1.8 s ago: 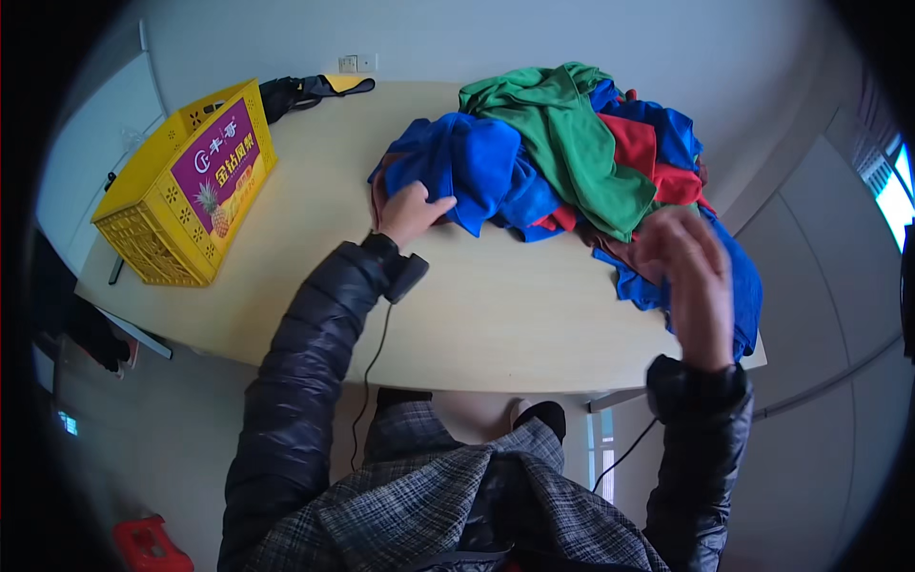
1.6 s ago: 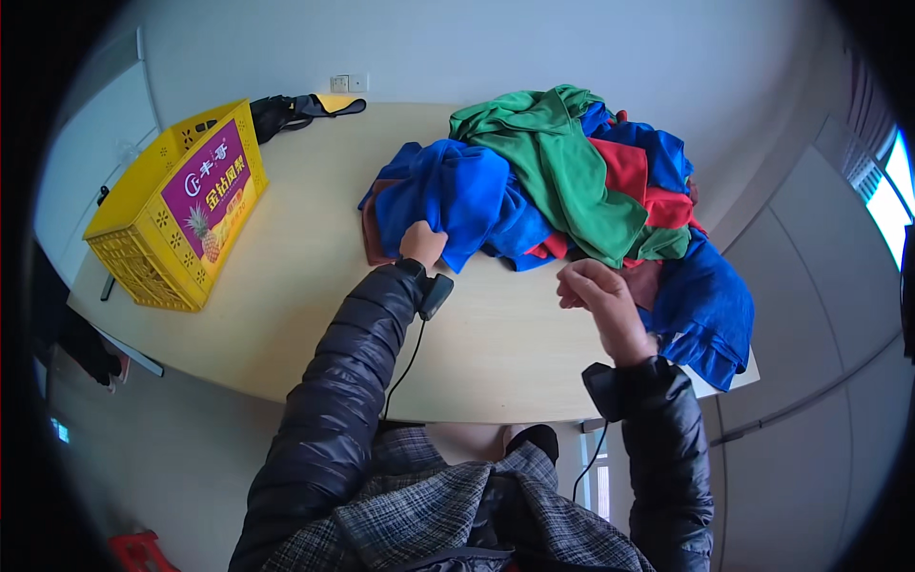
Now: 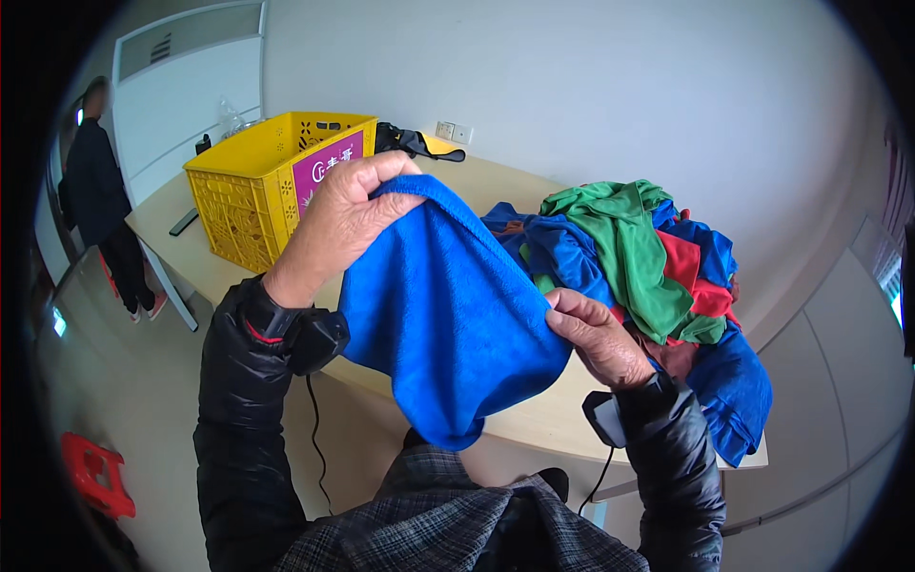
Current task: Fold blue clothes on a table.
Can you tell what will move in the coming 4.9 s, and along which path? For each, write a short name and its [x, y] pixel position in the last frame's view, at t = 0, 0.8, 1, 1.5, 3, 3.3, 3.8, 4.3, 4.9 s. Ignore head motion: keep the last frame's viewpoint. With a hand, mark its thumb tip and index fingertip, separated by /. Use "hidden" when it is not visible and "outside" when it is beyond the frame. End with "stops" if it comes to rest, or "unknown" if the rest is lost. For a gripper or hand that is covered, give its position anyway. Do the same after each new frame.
blue towel: [443, 315] [430, 278] [418, 288] [540, 278] [472, 375] [485, 368] [493, 370] [504, 389] [478, 388]
left hand: [429, 195]/[430, 198] [414, 119]/[402, 142] [354, 107]/[359, 122] [362, 175]/[357, 173] [339, 356]/[336, 345] [319, 345]/[321, 339] [437, 329]/[447, 324] [515, 363]/[524, 349] [517, 359]/[530, 340]
right hand: [549, 320]/[530, 308] [531, 363]/[523, 359] [583, 381]/[577, 377] [727, 315]/[730, 311] [648, 443]/[647, 433] [654, 442]/[654, 433] [568, 392]/[555, 372] [526, 381]/[522, 346] [537, 367]/[524, 351]

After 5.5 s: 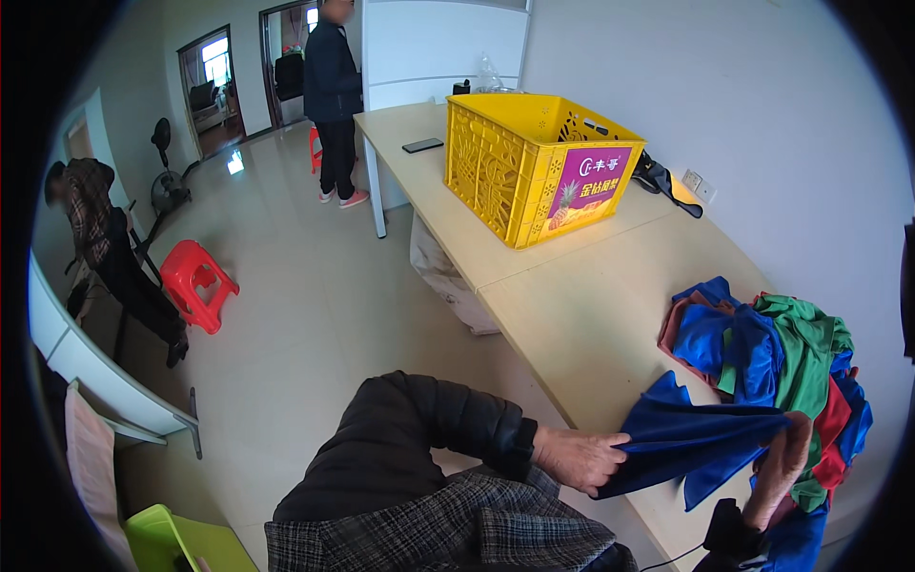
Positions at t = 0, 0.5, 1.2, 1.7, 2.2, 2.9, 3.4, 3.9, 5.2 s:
blue towel: [693, 440] [710, 459] [730, 443] [782, 437] [661, 457] [680, 481] [682, 494] [670, 491] [680, 447]
pile of green, red and blue cloths: [779, 365] [779, 365] [779, 365] [779, 365] [779, 365] [824, 433] [819, 424] [819, 427] [803, 420]
crumpled blue towel: [718, 294] [718, 294] [718, 294] [718, 294] [718, 294] [735, 343] [734, 387] stops
left hand: [592, 498]/[592, 477] [667, 397]/[650, 378] [688, 350]/[715, 330] [763, 290]/[761, 287] [637, 362]/[646, 353] [778, 420]/[776, 393] [800, 430]/[792, 417] [794, 460]/[780, 449] [589, 386]/[598, 380]
right hand: [784, 432]/[790, 418] [841, 468]/[852, 448] unknown

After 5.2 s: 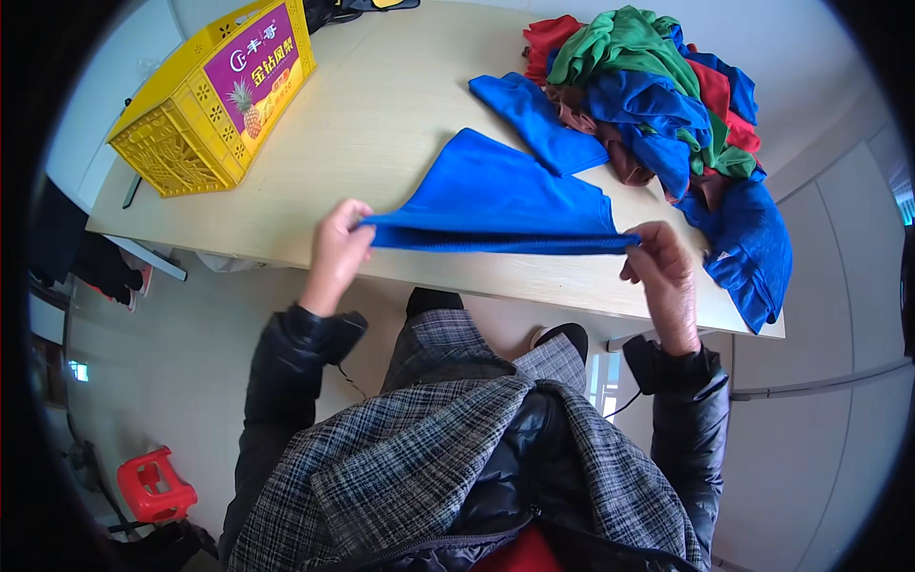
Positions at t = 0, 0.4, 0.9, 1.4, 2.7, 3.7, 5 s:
blue towel: [500, 203] [488, 170] [421, 171] [432, 197] [425, 191] [420, 204] [495, 95]
crumpled blue towel: [536, 122] [536, 122] [536, 122] [534, 118] [576, 141] stops
left hand: [368, 226]/[371, 214] [324, 38]/[342, 31] [276, 171]/[287, 157] [308, 226]/[314, 224] [324, 222]/[318, 199] [302, 228]/[302, 219] [358, 10]/[376, 11]
right hand: [631, 248]/[629, 235] [668, 104]/[660, 99] [561, 214]/[554, 211] [575, 161]/[579, 162] [481, 292]/[474, 266] [485, 308]/[479, 294] [625, 79]/[631, 85]

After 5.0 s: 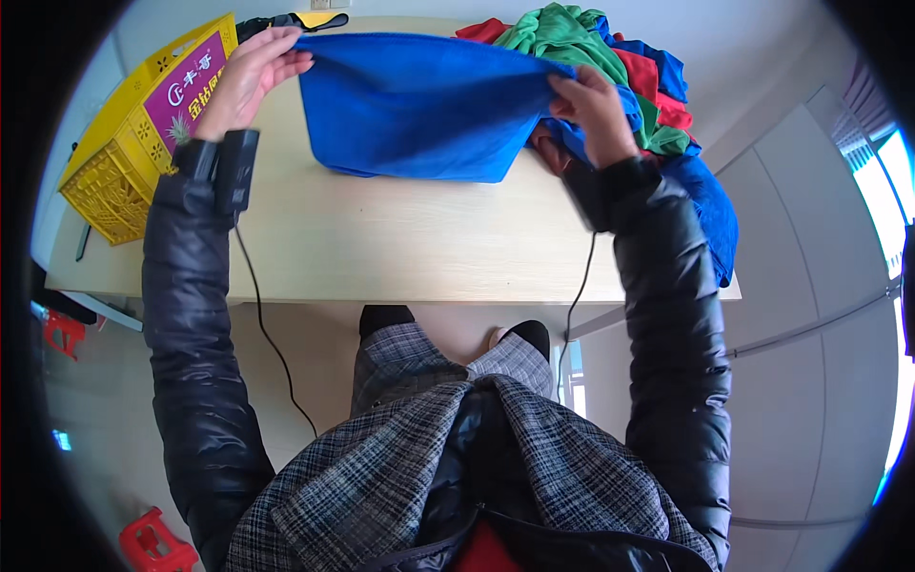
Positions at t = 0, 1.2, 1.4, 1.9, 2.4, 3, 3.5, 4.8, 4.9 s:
blue towel: [422, 107] [392, 217] [391, 219] [388, 228] [384, 235] [380, 209] [413, 192] [404, 196] [401, 207]
left hand: [288, 34]/[304, 33] [365, 304]/[364, 288] [365, 322]/[362, 311] [369, 327]/[365, 319] [363, 333]/[360, 323] [318, 294]/[307, 286] [252, 166]/[241, 158] [282, 254]/[280, 248] [284, 265]/[282, 260]
right hand: [550, 77]/[556, 82] [455, 232]/[461, 226] [507, 208]/[514, 204] [505, 206]/[509, 205] [512, 222]/[517, 217] [522, 177]/[514, 172] [596, 111]/[587, 100] [523, 244]/[518, 236] [516, 256]/[513, 248]

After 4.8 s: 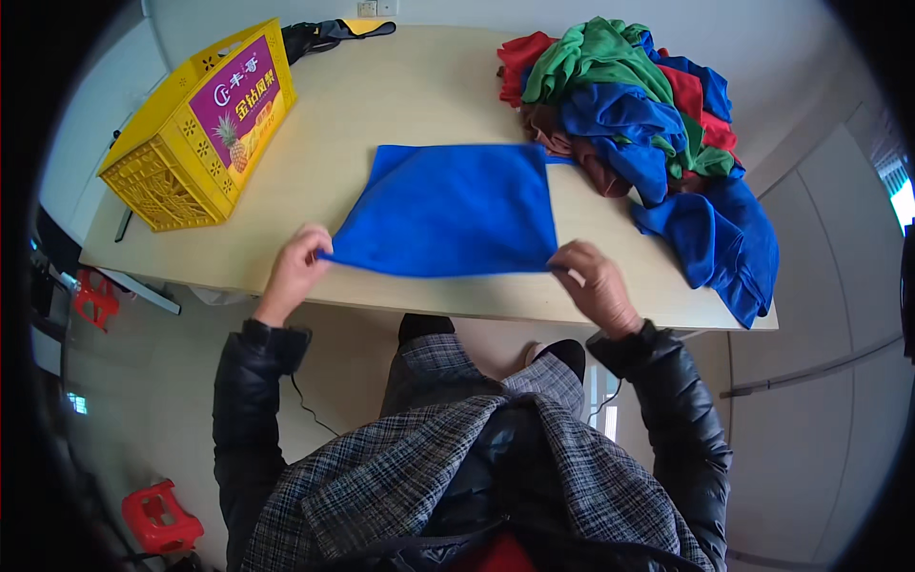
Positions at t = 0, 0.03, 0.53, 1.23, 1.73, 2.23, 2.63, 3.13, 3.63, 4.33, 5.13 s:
blue towel: [450, 210] [447, 220] [450, 242] stops
left hand: [326, 258]/[325, 253] [328, 269]/[326, 264] [338, 286]/[338, 274] unknown
right hand: [565, 265]/[561, 257] [558, 277]/[554, 269] [530, 292]/[526, 288] [503, 216]/[522, 186] unknown

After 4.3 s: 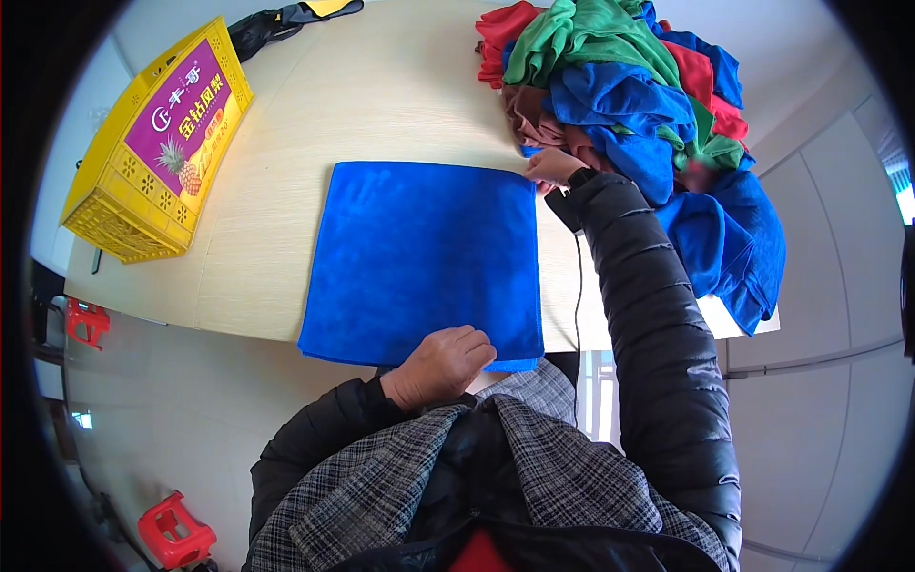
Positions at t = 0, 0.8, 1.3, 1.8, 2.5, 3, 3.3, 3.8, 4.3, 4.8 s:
blue towel: [425, 262] [423, 266] [422, 268] [434, 270] [434, 270] [431, 273] [424, 286] [434, 260] [442, 268] [439, 275]
left hand: [482, 363]/[487, 359] [478, 367]/[482, 363] [474, 380]/[481, 376] [358, 278]/[353, 238] [354, 296]/[347, 247] [328, 339]/[339, 319] [304, 345]/[308, 332] [339, 226]/[341, 229] [338, 269]/[326, 274] [364, 278]/[348, 251]
right hand: [521, 176]/[527, 181] [528, 182]/[528, 182] [530, 168]/[530, 169] [528, 220]/[540, 211] [525, 372]/[519, 340] [534, 342]/[517, 313] [545, 352]/[534, 325] [540, 242]/[530, 259] [547, 271]/[555, 277] [514, 293]/[531, 257]

